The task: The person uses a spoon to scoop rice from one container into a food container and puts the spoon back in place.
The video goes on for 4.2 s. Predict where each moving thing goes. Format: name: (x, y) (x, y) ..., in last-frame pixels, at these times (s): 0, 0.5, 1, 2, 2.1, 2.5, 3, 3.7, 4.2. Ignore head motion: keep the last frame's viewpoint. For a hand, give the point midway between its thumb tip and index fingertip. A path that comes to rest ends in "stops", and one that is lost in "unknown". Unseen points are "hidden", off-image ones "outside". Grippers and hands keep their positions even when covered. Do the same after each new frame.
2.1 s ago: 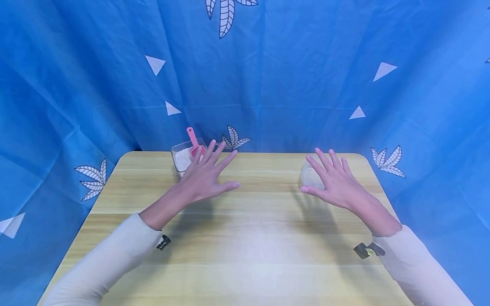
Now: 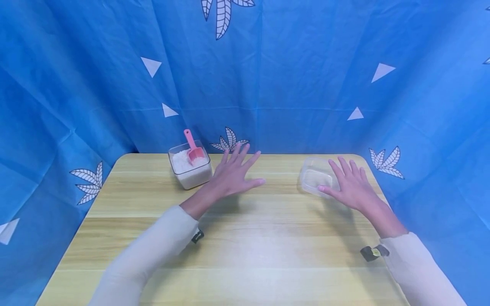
left hand: (259, 165) (265, 167) (270, 168) (277, 165) (278, 166) (282, 168) (285, 168) (292, 169) (296, 171)

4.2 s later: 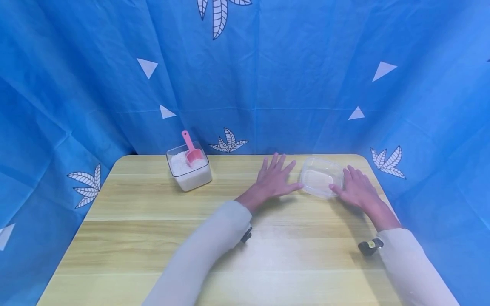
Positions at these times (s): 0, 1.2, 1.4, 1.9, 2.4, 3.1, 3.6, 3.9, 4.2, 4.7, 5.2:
clear plastic food container: (320, 178) (320, 181) (320, 180) (320, 180) (320, 180) (313, 180) (307, 181) (304, 181) (302, 182) (297, 183) (293, 184)
right hand: (336, 176) (337, 181) (337, 183) (337, 180) (337, 181) (330, 186) (323, 185) (320, 186) (317, 188) (312, 188) (309, 189)

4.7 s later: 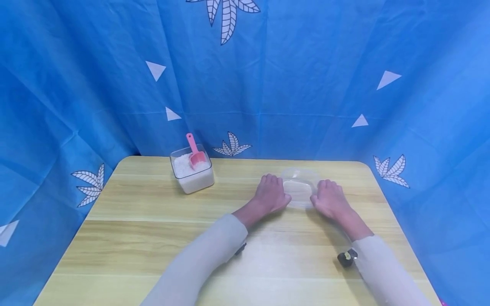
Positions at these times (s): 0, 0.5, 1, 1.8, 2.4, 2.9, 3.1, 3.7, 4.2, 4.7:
clear plastic food container: (299, 189) (296, 189) (290, 190) (282, 193) (279, 194) (273, 197) (271, 198) (264, 199) (262, 201) (261, 202)
left hand: (279, 193) (276, 195) (270, 197) (262, 199) (258, 201) (253, 203) (251, 204) (244, 207) (241, 207) (239, 208)
right hand: (315, 194) (312, 195) (306, 196) (299, 197) (294, 197) (290, 198) (287, 200) (280, 203) stops

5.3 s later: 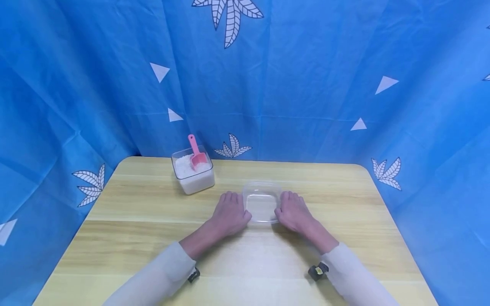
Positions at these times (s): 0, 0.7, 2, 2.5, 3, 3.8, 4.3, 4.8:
pink plastic scoop: (197, 154) (197, 154) (197, 154) (194, 139) (203, 155) (197, 159) (196, 161) (194, 164)
left hand: (239, 208) (241, 201) (213, 164) (202, 158) (196, 153) (183, 157) (182, 164) (182, 168)

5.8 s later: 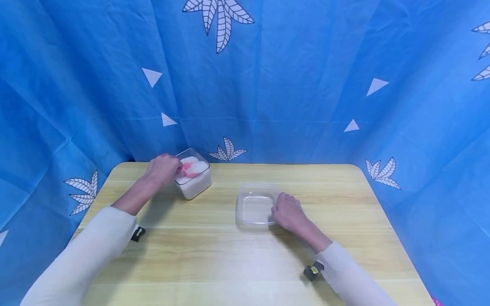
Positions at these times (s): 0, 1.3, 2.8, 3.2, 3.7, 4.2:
pink plastic scoop: (187, 169) (184, 167) (194, 166) (203, 168) (214, 176) (226, 182)
left hand: (176, 172) (170, 168) (180, 169) (188, 171) (200, 178) (213, 186)

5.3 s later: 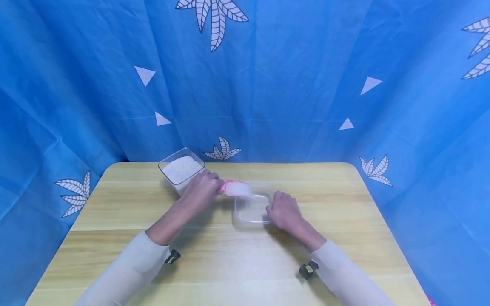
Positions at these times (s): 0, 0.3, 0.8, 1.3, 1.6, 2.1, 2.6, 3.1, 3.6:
pink plastic scoop: (234, 189) (234, 189) (237, 189) (238, 191) (238, 190) (233, 184) (222, 177) (211, 172) (199, 166)
left hand: (221, 189) (221, 189) (221, 187) (225, 184) (225, 184) (218, 178) (205, 172) (194, 165) (182, 165)

